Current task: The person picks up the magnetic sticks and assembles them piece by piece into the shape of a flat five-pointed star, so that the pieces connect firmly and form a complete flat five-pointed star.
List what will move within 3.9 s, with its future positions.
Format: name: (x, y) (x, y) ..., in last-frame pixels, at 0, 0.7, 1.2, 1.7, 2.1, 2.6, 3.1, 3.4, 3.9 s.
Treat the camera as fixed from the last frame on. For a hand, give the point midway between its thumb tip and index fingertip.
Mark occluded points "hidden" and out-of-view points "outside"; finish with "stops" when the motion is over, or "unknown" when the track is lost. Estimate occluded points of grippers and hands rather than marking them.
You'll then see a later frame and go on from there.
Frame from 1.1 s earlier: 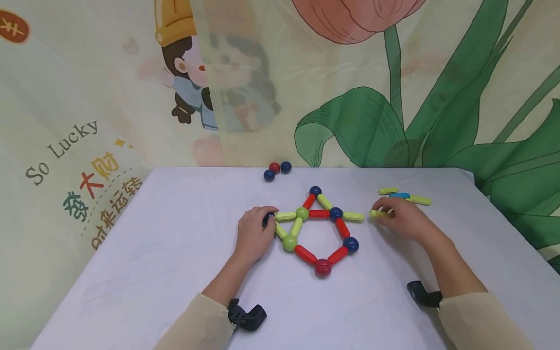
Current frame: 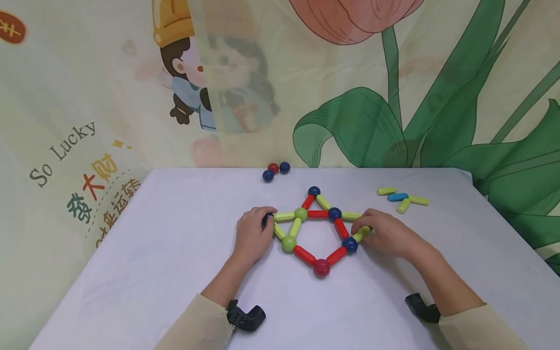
right hand: (356, 241) (364, 236) (364, 233) (343, 198) (314, 175) (298, 165) (291, 166) (287, 168) (288, 173)

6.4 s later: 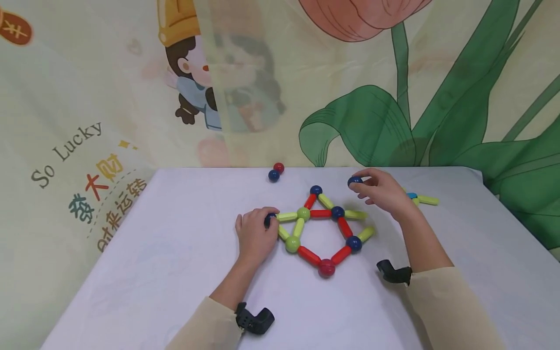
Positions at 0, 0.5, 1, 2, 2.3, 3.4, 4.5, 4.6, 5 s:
lime green magnetic stick: (366, 234) (366, 234) (366, 234) (366, 234) (366, 234) (364, 231) (362, 218) (361, 216) (357, 211)
dark blue magnetic ball: (354, 183) (367, 196) (375, 209) (376, 223) (376, 223) (371, 220) (366, 205) (364, 204) (357, 199)
left hand: (275, 216) (275, 216) (275, 216) (275, 216) (275, 216) (275, 216) (279, 221) (281, 222) (287, 227)
right hand: (351, 182) (363, 194) (371, 208) (372, 223) (372, 223) (367, 218) (366, 220) (363, 222) (360, 225)

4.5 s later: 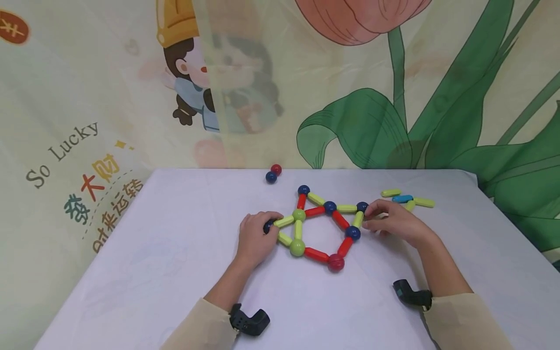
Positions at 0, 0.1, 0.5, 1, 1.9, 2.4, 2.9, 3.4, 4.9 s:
lime green magnetic stick: (359, 220) (357, 218) (354, 213) (339, 200) (330, 198) stops
dark blue magnetic ball: (362, 207) (360, 205) (354, 201) (333, 189) (321, 187) stops
lime green magnetic stick: (410, 205) (410, 205) (410, 205) (410, 205) (410, 205) (409, 207) (408, 209) (408, 210) (361, 209)
left hand: (277, 222) (278, 223) (284, 229) (291, 236) (282, 215) stops
right hand: (362, 221) (360, 223) (356, 227) (352, 216) (348, 219) (383, 198) (413, 208) (411, 212) (360, 211)

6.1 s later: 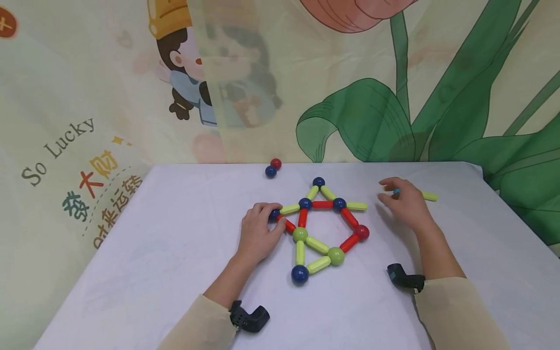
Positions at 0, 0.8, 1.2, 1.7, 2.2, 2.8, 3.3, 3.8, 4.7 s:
light blue magnetic stick: (396, 192) (399, 196) (391, 202) (381, 206) (380, 217) (374, 225) (371, 223) (368, 222) (359, 216)
right hand: (380, 190) (401, 198) (388, 203) (379, 208) (379, 221) (371, 227) (370, 217) (369, 213) (315, 165)

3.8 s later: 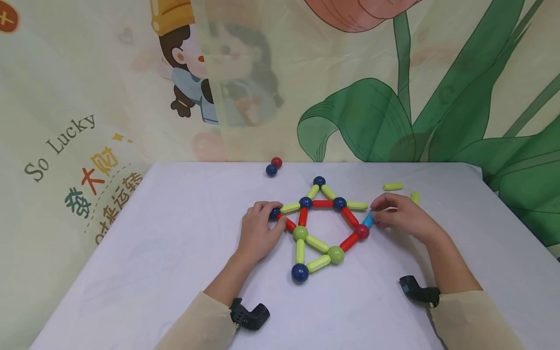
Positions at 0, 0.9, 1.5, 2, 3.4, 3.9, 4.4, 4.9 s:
magnetic stick-and-ball star assembly: (325, 226) (325, 226) (325, 226) (325, 226) (325, 226) (313, 224) stops
light blue magnetic stick: (368, 221) (360, 215) (360, 215) (360, 215) hidden (355, 221) (361, 219) (361, 218)
dark blue magnetic ball: (271, 170) (271, 170) (271, 170) (271, 171) (287, 160) (305, 149) (332, 160) (355, 176)
right hand: (369, 212) (316, 164) (286, 165) (272, 170) (284, 159) (303, 149) (331, 158) (354, 175)

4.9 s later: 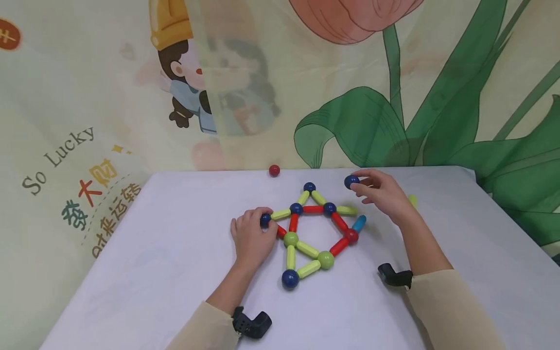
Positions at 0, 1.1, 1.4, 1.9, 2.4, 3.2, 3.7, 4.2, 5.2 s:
magnetic stick-and-ball star assembly: (315, 230) (316, 230) (316, 230) (316, 230) (316, 230) (320, 228) (326, 231) (326, 228) (324, 225)
lime green magnetic stick: (318, 198) (319, 197) (319, 197) (319, 197) (319, 197) (314, 195) (302, 202) (297, 204) (289, 205)
dark blue magnetic ball: (310, 188) (309, 187) (309, 187) (309, 187) (309, 187) (304, 187) (287, 197) (281, 202) (272, 206)
lime green magnetic stick: (347, 210) (347, 210) (347, 210) (347, 210) (347, 210) (342, 204) (330, 199) (323, 196) (312, 193)
light blue magnetic stick: (359, 224) (359, 223) (357, 222) (357, 222) (357, 222) (355, 215) (346, 203) (339, 199) (327, 193)
dark blue magnetic ball: (352, 182) (367, 210) (365, 211) (364, 211) (364, 211) (358, 203) (341, 192) (333, 188) (319, 184)
left hand: (271, 218) (271, 218) (271, 217) (271, 217) (271, 217) (271, 220) (284, 230) (292, 229) (294, 229)
right hand: (351, 180) (367, 208) (368, 207) (368, 207) (370, 206) (361, 216) (352, 214) (350, 212) (386, 191)

